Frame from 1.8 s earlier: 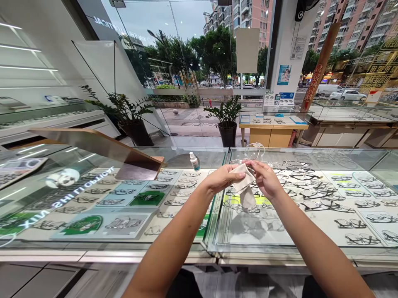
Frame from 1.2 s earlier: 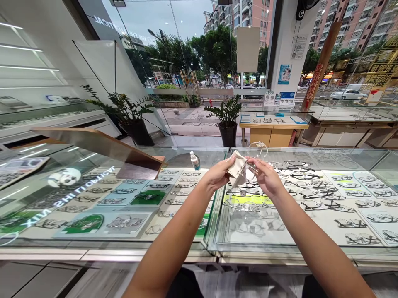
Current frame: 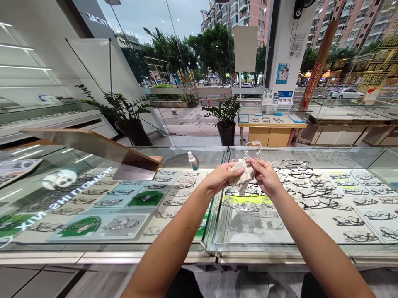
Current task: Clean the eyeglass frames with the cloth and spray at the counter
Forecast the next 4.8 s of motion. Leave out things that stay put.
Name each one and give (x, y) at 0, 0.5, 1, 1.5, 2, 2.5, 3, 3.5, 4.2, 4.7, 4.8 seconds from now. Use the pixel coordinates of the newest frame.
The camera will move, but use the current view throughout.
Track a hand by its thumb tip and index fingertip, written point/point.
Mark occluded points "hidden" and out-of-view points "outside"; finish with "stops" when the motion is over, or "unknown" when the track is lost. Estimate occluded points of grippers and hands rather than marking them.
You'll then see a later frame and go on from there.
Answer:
beige cleaning cloth: (242, 173) (246, 177) (246, 177) (246, 177) (248, 176) (248, 176) (242, 170) (234, 164) (238, 166) stops
clear eyeglass frames: (251, 155) (250, 155) (250, 155) (250, 156) (250, 155) (250, 155) (249, 159) (245, 160) (243, 162) stops
left hand: (245, 170)/(248, 168) (256, 177)/(254, 171) (257, 181)/(253, 177) (252, 166)/(251, 171) (257, 178)/(254, 175) (249, 166)/(246, 176) (238, 155)/(240, 168) (233, 150)/(238, 159) (246, 167)/(243, 161) (238, 157)/(239, 165) (240, 159)/(241, 163)
right hand: (251, 160)/(247, 162) (252, 161)/(248, 163) (253, 161)/(250, 163) (250, 163)/(253, 165) (252, 161)/(254, 164) (250, 161)/(253, 164) (253, 162)/(254, 164) (250, 166)/(254, 170) (244, 171)/(251, 175) (244, 171)/(246, 175) (245, 169)/(248, 173)

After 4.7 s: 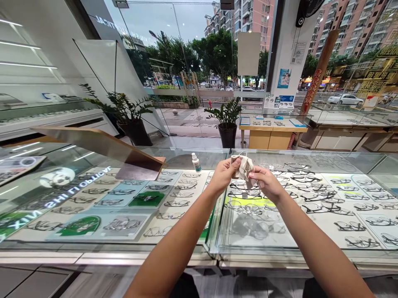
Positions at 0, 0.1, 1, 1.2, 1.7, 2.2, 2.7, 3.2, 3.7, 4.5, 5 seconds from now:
beige cleaning cloth: (244, 167) (245, 167) (243, 169) (242, 171) (234, 164) (212, 177) (209, 175) (203, 171) stops
clear eyeglass frames: (245, 167) (245, 167) (246, 168) (245, 171) (252, 163) (256, 158) (255, 166) (257, 174) (260, 175) (250, 161) (250, 160)
left hand: (242, 159)/(242, 167) (244, 162)/(245, 166) (251, 169)/(247, 162) (247, 163)/(243, 168) (219, 144)/(224, 153) (213, 153)/(213, 163) (218, 155)/(217, 150) (253, 182)/(248, 155) (255, 181)/(247, 162) (242, 170)/(230, 152) (242, 169)/(230, 152)
right hand: (247, 174)/(249, 177) (249, 172)/(251, 176) (250, 173)/(247, 175) (243, 181)/(242, 183) (254, 166)/(253, 169) (260, 161)/(261, 164) (257, 164)/(257, 167) (261, 174)/(262, 179) (268, 159)/(262, 174) (258, 168)/(268, 153) (256, 168)/(269, 155)

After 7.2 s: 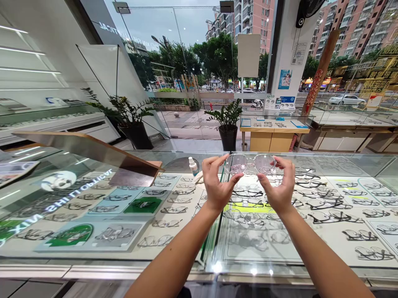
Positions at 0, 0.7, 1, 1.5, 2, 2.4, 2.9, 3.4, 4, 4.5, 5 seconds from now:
left hand: (243, 175)/(229, 155) (243, 173)/(228, 155) (243, 171)/(228, 155) (244, 168)/(228, 153) (244, 168)/(228, 153) (245, 169)/(229, 153) (244, 168)/(231, 151) (245, 168)/(230, 153) (246, 170)/(231, 157) (247, 171)/(231, 157) (238, 162)/(238, 160)
right hand: (258, 172)/(271, 158) (257, 172)/(269, 158) (257, 172)/(270, 157) (257, 173)/(271, 157) (275, 160)/(267, 159) (273, 159)/(267, 160) (272, 159)/(268, 160) (272, 160)/(269, 162) (268, 161)/(266, 164) (268, 161)/(266, 164) (255, 172)/(254, 160)

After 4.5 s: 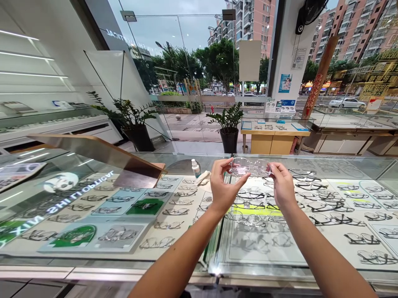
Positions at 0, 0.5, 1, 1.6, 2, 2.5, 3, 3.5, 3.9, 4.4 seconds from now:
clear eyeglass frames: (251, 167) (251, 168) (250, 169) (254, 165) (248, 172) (247, 174) (243, 172) stops
left hand: (248, 173)/(233, 159) (240, 164)/(240, 162) (246, 165)/(248, 178) (229, 156)/(233, 165) (217, 157)/(219, 162) (225, 164)/(221, 172) (224, 165)/(220, 173) (224, 165)/(221, 173) (223, 165)/(220, 173) (222, 165)/(217, 172)
right hand: (270, 163)/(268, 167) (256, 174)/(256, 162) (253, 176)/(251, 174) (262, 168)/(261, 169) (253, 176)/(252, 178) (250, 184)/(251, 188) (251, 182)/(250, 188) (253, 184)/(253, 190) (251, 170)/(249, 173) (248, 172)/(246, 170)

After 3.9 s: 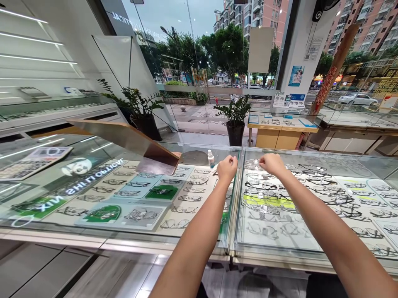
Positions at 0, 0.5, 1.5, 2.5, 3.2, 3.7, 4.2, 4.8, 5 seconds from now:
clear eyeglass frames: (264, 163) (260, 160) (264, 165) (267, 167) (267, 168) (266, 166) (271, 162) (282, 160) (283, 158)
left hand: (235, 157)/(232, 165) (234, 158)/(229, 163) (262, 165)/(257, 170) (268, 173)/(262, 168) (262, 167)/(257, 166) (247, 159)/(244, 154) (265, 175)/(268, 170) (259, 170)/(258, 170) (260, 172)/(261, 165)
right hand: (261, 163)/(259, 167) (258, 165)/(256, 163) (268, 174)/(262, 172) (270, 168)/(268, 172) (273, 168)/(274, 172) (273, 168)/(274, 173) (278, 164)/(278, 169) (282, 162)/(280, 165) (284, 161)/(280, 163)

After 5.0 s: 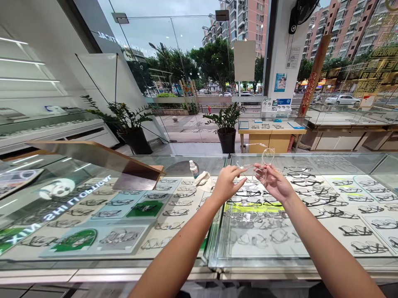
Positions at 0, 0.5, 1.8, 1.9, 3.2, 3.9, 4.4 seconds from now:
clear eyeglass frames: (266, 162) (269, 162) (260, 168) (257, 169) (253, 169) (261, 167) (260, 165)
small spray bottle: (193, 170) (193, 170) (228, 173) (228, 173) (240, 184) (190, 165) (182, 170)
left hand: (246, 178)/(248, 170) (203, 164)/(185, 158) (218, 155)/(230, 176) (216, 156)/(230, 178) (250, 181)/(235, 188) (194, 163)/(192, 161) (188, 171)/(181, 167)
right hand: (266, 165)/(264, 168) (271, 165)/(270, 166) (261, 173)/(262, 175) (259, 173)/(260, 176) (256, 174)/(254, 175) (259, 170)/(259, 171) (259, 170)/(260, 171)

